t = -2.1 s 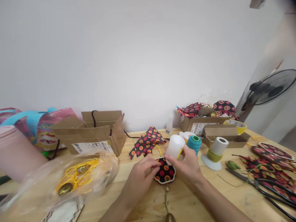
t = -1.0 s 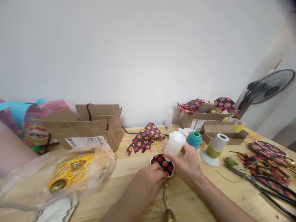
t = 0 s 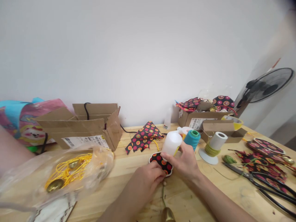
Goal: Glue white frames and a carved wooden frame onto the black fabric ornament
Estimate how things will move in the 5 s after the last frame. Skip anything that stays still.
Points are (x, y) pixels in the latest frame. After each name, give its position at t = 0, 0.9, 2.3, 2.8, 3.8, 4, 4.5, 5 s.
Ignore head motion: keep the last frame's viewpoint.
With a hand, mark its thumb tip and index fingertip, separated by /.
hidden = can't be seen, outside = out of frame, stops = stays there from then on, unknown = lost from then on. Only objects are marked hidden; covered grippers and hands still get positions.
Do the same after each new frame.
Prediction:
white plastic glue bottle: (171, 144) (182, 139) (183, 138) (183, 138) (190, 135) stops
left hand: (163, 176)/(169, 180) (162, 161)/(166, 161) (163, 161)/(168, 161) (164, 162)/(169, 161) (165, 170)/(165, 161) (165, 171)/(165, 162) (157, 161)/(159, 152) (154, 158)/(151, 148)
right hand: (163, 151)/(169, 147) (169, 144)/(175, 136) (171, 142)/(178, 141) (171, 142)/(179, 142) (177, 137)/(182, 135) (177, 137)/(182, 134) (176, 137)/(182, 133) (183, 133)/(181, 131)

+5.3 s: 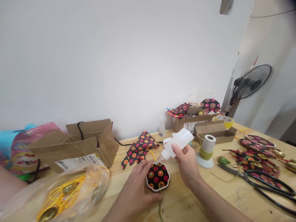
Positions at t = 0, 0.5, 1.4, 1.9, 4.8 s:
white plastic glue bottle: (178, 142) (167, 153) (163, 161) (164, 161) (175, 153)
right hand: (172, 142)/(172, 139) (159, 159)/(165, 154) (154, 173)/(158, 166) (154, 173)/(159, 167) (163, 159)/(169, 151)

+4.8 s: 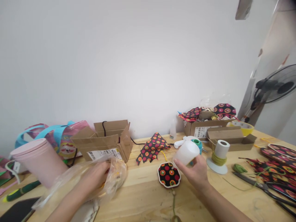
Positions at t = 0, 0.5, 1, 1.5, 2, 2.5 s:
white plastic glue bottle: (186, 153) (186, 153) (187, 153) (195, 148) stops
right hand: (175, 157)/(181, 151) (175, 157)/(180, 152) (176, 157)/(181, 154) (182, 151)/(187, 148) stops

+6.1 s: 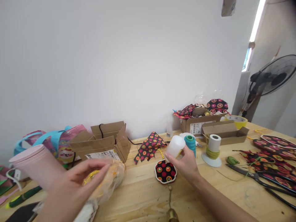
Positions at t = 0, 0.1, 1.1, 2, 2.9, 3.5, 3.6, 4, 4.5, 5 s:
white plastic glue bottle: (175, 148) (175, 148) (175, 146) (172, 150) (179, 144) stops
right hand: (166, 152)/(171, 146) (166, 152)/(171, 145) (166, 151)/(171, 147) (163, 156)/(168, 152) (170, 148)/(174, 145) (169, 147)/(174, 142) stops

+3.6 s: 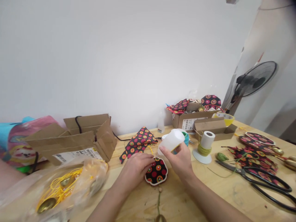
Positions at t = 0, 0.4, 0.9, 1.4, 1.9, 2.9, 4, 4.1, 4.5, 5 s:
white plastic glue bottle: (172, 141) (171, 141) (172, 141) (171, 141) (169, 143) (171, 144) (158, 154) (158, 154) (160, 152) (159, 154)
left hand: (151, 163)/(157, 164) (148, 163)/(157, 164) (144, 157)/(152, 154) (142, 153)/(148, 149) (122, 146)/(123, 145) (75, 180)/(80, 183) unknown
right hand: (160, 145)/(166, 139) (160, 146)/(166, 140) (161, 144)/(166, 138) (160, 146)/(166, 140) (159, 147)/(165, 141) (160, 148)/(165, 142) (150, 164)/(155, 157) (150, 165)/(155, 158) (151, 162)/(156, 154) (150, 164)/(156, 158)

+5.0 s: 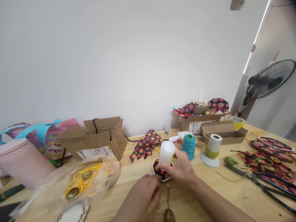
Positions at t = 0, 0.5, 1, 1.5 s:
white plastic glue bottle: (166, 154) (173, 147) (178, 145) (177, 145)
left hand: (157, 190)/(161, 195) (157, 180)/(161, 182) (160, 169)/(162, 174) (155, 174)/(164, 171)
right hand: (158, 162)/(164, 157) (164, 153)/(169, 148) (167, 150)/(172, 144) (167, 150)/(172, 143)

